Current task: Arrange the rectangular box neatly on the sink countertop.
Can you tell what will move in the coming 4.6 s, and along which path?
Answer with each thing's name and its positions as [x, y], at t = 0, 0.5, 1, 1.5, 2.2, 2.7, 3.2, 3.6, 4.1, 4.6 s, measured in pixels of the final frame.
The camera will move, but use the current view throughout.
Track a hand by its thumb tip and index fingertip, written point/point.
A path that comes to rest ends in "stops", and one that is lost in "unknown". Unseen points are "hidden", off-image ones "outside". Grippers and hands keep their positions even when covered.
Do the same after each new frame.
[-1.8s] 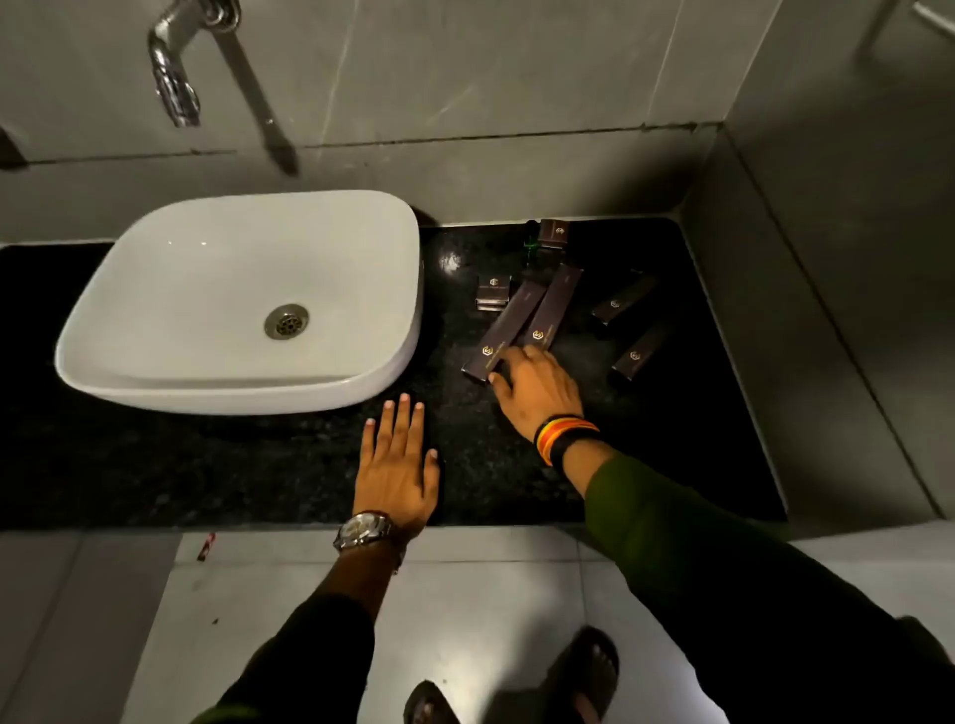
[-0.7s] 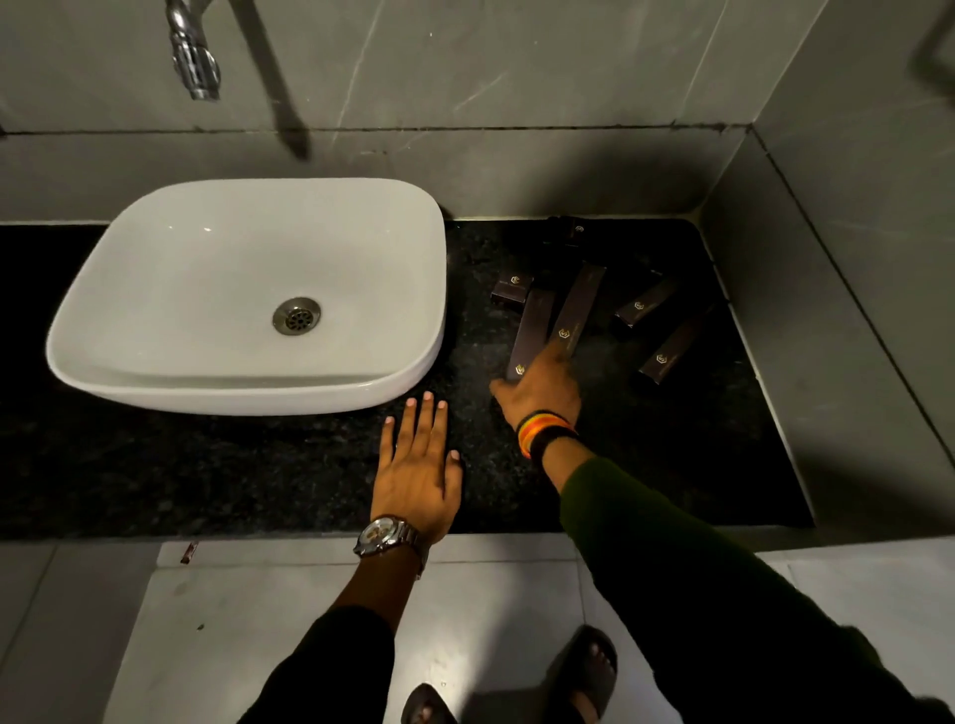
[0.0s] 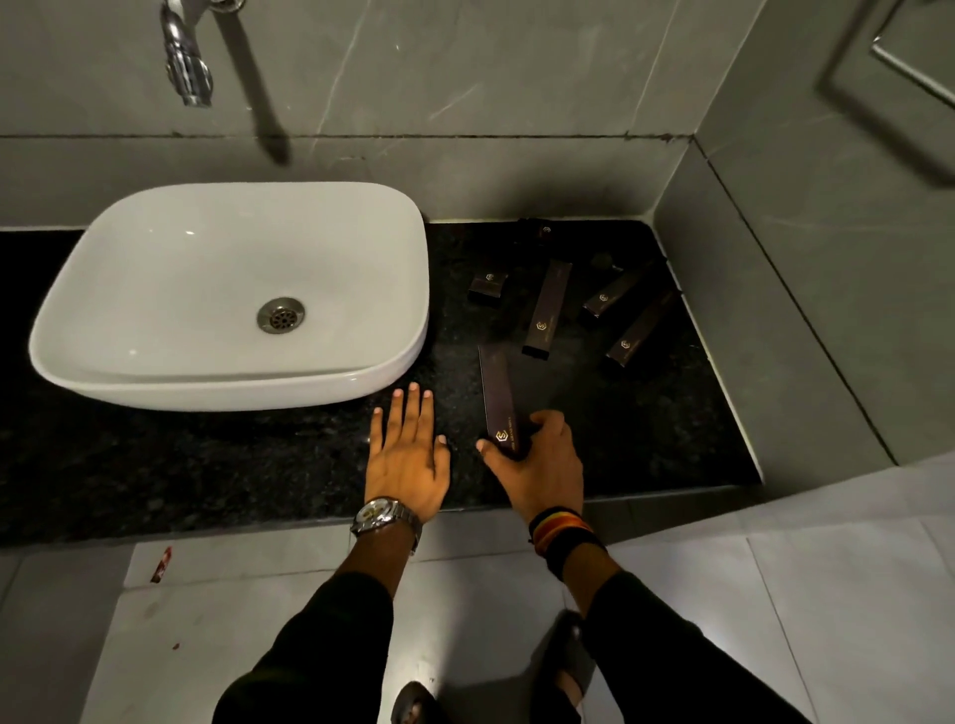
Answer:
long brown rectangular box: [548, 307] [550, 301] [560, 347] [558, 395] stops
narrow dark brown rectangular box: [613, 291] [613, 291] [613, 291] [613, 291] [617, 287] [615, 313] [606, 390] [622, 381] stops
narrow dark brown rectangular box: [637, 331] [637, 331] [637, 331] [637, 331] [637, 331] [637, 331] [637, 331] [637, 331] [661, 317] [675, 366]
right hand: [483, 445]/[529, 423] [522, 323]/[562, 331] [543, 394]/[564, 399] [548, 446]/[574, 440] [582, 291]/[606, 304] [598, 369]/[612, 377] [610, 449]/[630, 455] [615, 428]/[644, 440] [641, 333]/[662, 351] [670, 404]/[687, 410]

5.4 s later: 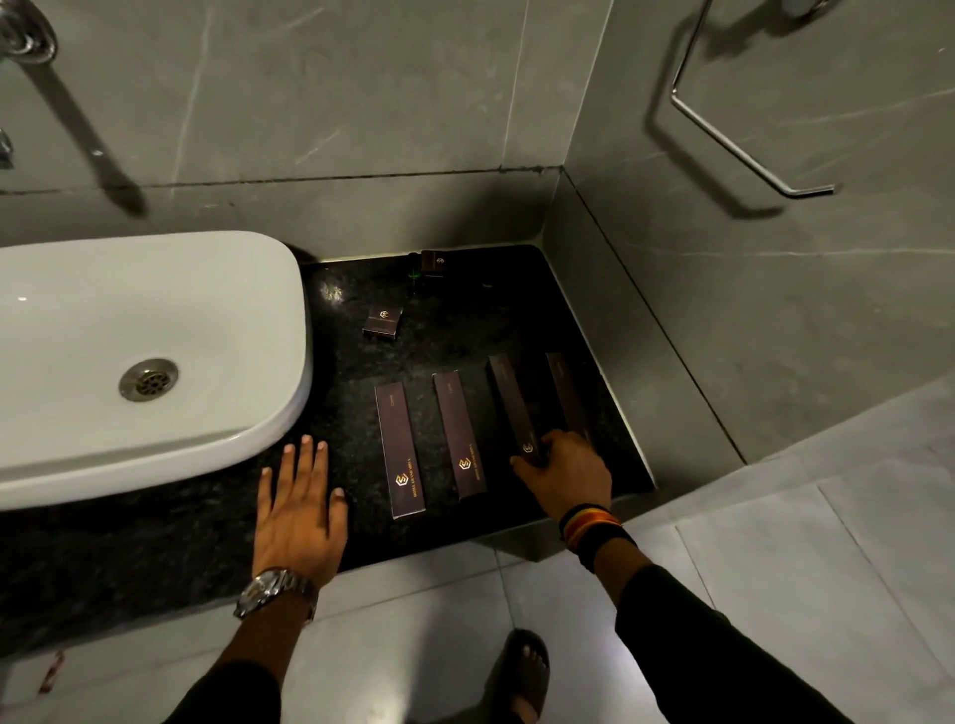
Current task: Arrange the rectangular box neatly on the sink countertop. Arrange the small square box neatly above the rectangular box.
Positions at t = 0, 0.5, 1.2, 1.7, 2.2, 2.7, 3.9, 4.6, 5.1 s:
small square brown box: [382, 322] [382, 322] [382, 322] [385, 325] [391, 360] stops
small square brown box: [433, 263] [433, 263] [433, 263] [433, 263] [433, 263] [433, 263] [450, 319] [439, 333] [442, 346]
right hand: [512, 455]/[537, 455] [563, 425]/[580, 430] [405, 337]/[414, 304] [392, 342]/[392, 304] [400, 377]/[397, 336] [408, 323]/[415, 297] [465, 332]/[443, 304] [451, 351]/[443, 306] [456, 366]/[445, 310]

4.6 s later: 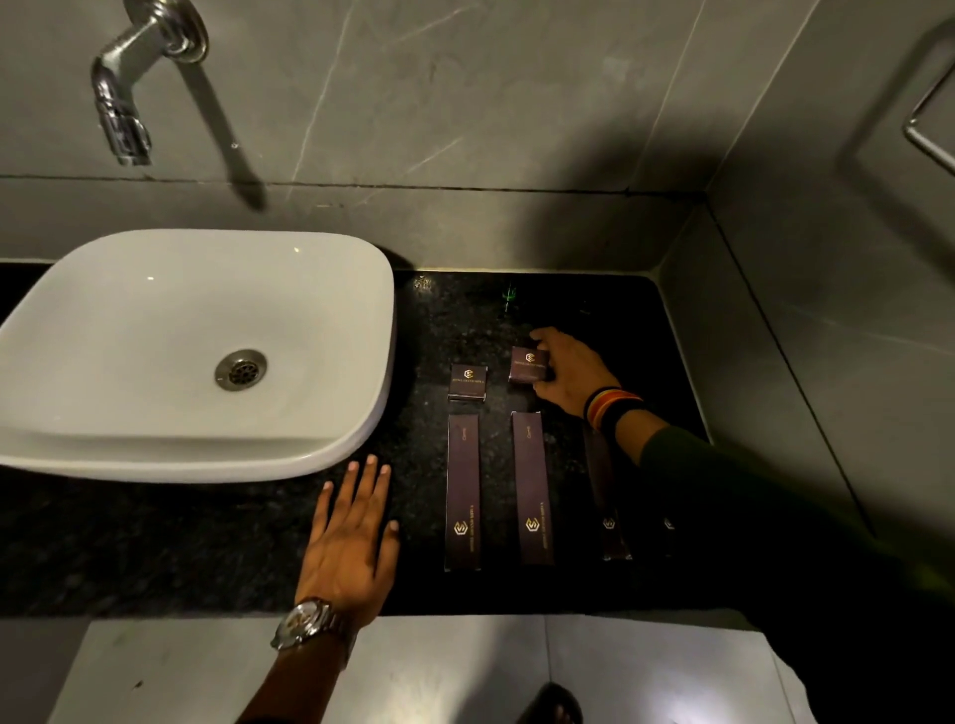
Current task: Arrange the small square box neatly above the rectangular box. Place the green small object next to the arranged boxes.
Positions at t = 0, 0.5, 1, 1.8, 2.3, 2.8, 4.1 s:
small green bottle: [509, 297] [509, 297] [509, 297] [521, 288] [590, 384] [581, 381] [582, 382]
right hand: [537, 389]/[537, 337] [540, 407]/[538, 342] [542, 392]/[544, 334] [518, 295]/[527, 288] [585, 378]/[609, 373] [573, 369]/[600, 363] [635, 378]/[649, 368]

